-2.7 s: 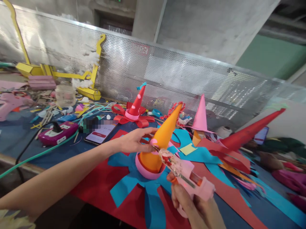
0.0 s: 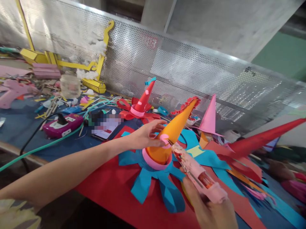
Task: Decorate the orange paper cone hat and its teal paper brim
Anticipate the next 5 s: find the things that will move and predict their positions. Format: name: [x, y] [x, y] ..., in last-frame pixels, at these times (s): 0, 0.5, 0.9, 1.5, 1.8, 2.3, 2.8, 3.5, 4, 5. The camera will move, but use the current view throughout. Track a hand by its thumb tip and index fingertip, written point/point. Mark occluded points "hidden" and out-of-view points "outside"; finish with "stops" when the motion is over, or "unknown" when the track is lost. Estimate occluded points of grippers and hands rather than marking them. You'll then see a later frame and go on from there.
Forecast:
pink hot glue gun: [197, 173] [195, 174] [201, 176] [187, 182] [178, 181] [178, 182] [177, 183] [247, 193] [216, 192] [175, 177]
left hand: [167, 145]/[170, 125] [165, 148]/[170, 126] [164, 148]/[171, 127] [164, 149]/[171, 126] [164, 149]/[171, 126] [164, 149]/[171, 127] [164, 150]/[171, 127] [162, 146]/[167, 121] [169, 145]/[176, 124] [169, 146]/[176, 126]
right hand: [185, 179]/[181, 168] [182, 178]/[179, 167] [185, 184]/[183, 174] [183, 186]/[183, 174] [180, 188]/[178, 177] [181, 190]/[180, 175] [182, 189]/[180, 175] [245, 209]/[226, 193] [210, 193]/[208, 180] [190, 191]/[181, 173]

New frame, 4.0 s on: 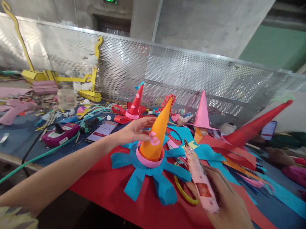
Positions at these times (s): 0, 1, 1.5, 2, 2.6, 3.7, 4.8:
pink hot glue gun: [200, 178] [164, 170] [160, 166] [158, 167] [165, 168] [164, 178] [162, 173]
right hand: [195, 180]/[193, 168] [178, 182]/[169, 165] [174, 177]/[166, 162] [173, 178]/[165, 163] [177, 179]/[171, 164] [182, 188]/[170, 170] [179, 183]/[170, 166]

